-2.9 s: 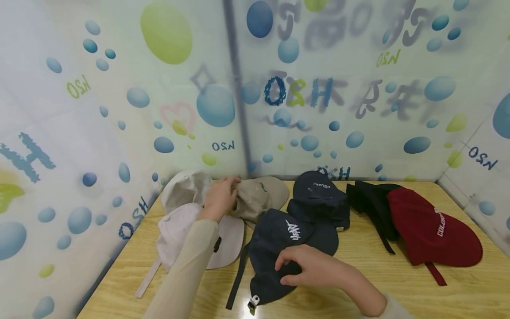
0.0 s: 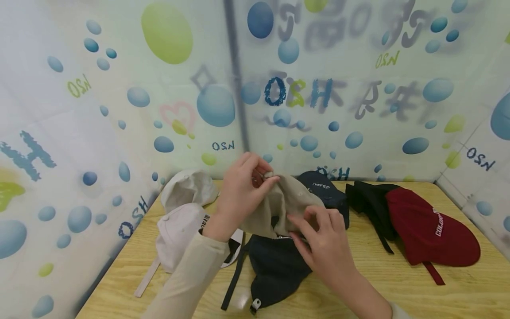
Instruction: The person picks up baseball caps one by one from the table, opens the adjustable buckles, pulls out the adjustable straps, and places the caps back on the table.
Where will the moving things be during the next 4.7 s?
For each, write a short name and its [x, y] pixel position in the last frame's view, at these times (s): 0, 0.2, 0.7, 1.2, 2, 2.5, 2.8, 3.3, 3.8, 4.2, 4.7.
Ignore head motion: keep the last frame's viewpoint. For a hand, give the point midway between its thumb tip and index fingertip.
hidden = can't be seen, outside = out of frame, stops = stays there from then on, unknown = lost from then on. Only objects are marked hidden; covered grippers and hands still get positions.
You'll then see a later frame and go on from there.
beige baseball cap: [282, 206] [285, 205] [284, 207] [286, 208] [285, 190] [286, 189] [285, 190] [283, 189] stops
left hand: [269, 176] [273, 179] [275, 183] [274, 187] [273, 211] [272, 203] [275, 212] [287, 220] [285, 219] [282, 218] [276, 216]
right hand: [285, 225] [289, 228] [286, 232] [294, 227] [299, 208] [296, 215] stops

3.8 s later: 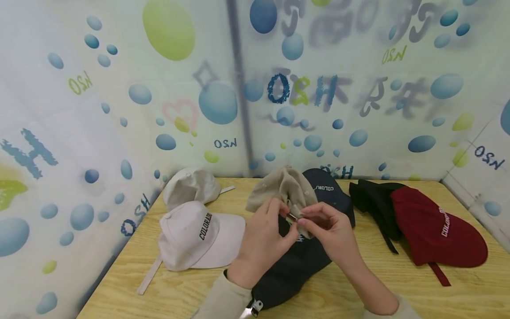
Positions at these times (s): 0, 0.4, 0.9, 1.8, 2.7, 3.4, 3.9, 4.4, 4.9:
beige baseball cap: [286, 189] [287, 189] [284, 190] [285, 189] [282, 189] [283, 189] [282, 192] [281, 195] [272, 213]
left hand: [288, 219] [284, 218] [278, 216] [287, 214] [276, 214] [285, 215] [273, 211] [249, 203] [249, 191]

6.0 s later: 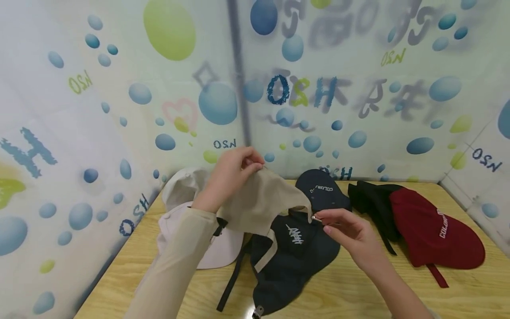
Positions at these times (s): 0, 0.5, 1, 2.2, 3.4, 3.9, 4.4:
beige baseball cap: [259, 200] [262, 186] [264, 199] [264, 195] stops
pale pink baseball cap: [179, 230] [179, 230] [179, 230] [179, 230] [179, 230] [211, 232] [211, 225]
left hand: [258, 165] [251, 153] [254, 171] [252, 185] [185, 218] [192, 223] [177, 224]
right hand: [317, 221] [323, 221] [325, 221] [327, 221] [324, 202] [317, 191] [314, 193]

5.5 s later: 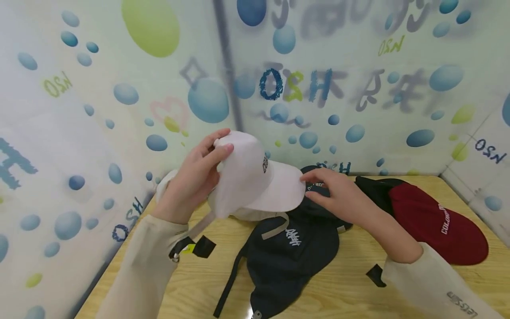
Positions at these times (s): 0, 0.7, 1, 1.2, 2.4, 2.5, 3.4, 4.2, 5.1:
pale pink baseball cap: [249, 175] [285, 152] [289, 156] [289, 166] [280, 171] [279, 171] [276, 174] [276, 169] [274, 169]
left hand: [226, 138] [267, 125] [266, 139] [270, 152] [281, 173] [280, 175] [280, 176] [290, 173] [286, 173]
right hand: [299, 187] [298, 160] [309, 156] [309, 160] [297, 162] [290, 172] [289, 185] [294, 170] [291, 174]

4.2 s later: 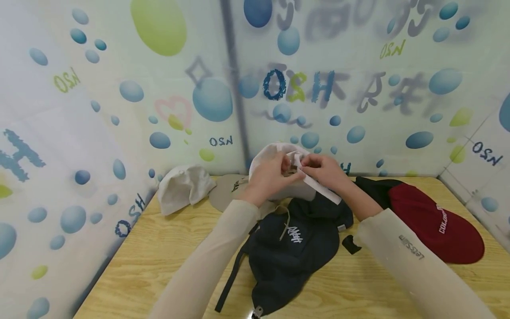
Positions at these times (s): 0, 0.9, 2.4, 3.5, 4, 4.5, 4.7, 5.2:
left hand: [292, 171] [289, 171] [288, 176] [280, 177] [285, 177] [277, 180] [274, 180] [265, 183]
right hand: [296, 168] [293, 172] [287, 175] [295, 173] [292, 176] [296, 174] stops

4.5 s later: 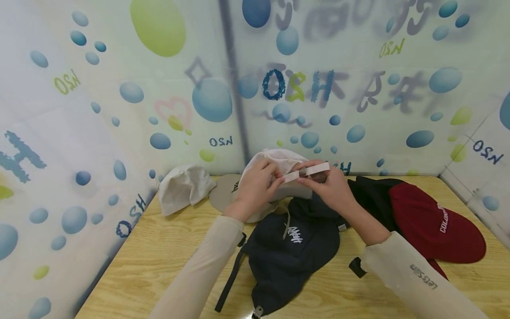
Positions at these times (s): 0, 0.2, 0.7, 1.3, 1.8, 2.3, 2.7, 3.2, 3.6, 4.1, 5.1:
pale pink baseball cap: [281, 170] [281, 171] [280, 172] [279, 174] [271, 187] [270, 189] [250, 183] [204, 202] [192, 228] [189, 233] [180, 233]
left hand: [277, 179] [274, 180] [265, 183] [260, 181] [258, 167] [251, 166] [219, 155] [178, 173] [175, 208] [184, 207] unknown
right hand: [296, 174] [296, 173] [296, 174] [297, 179] [293, 195] [298, 201] [306, 197] [311, 198] [313, 198] [312, 200] [319, 196]

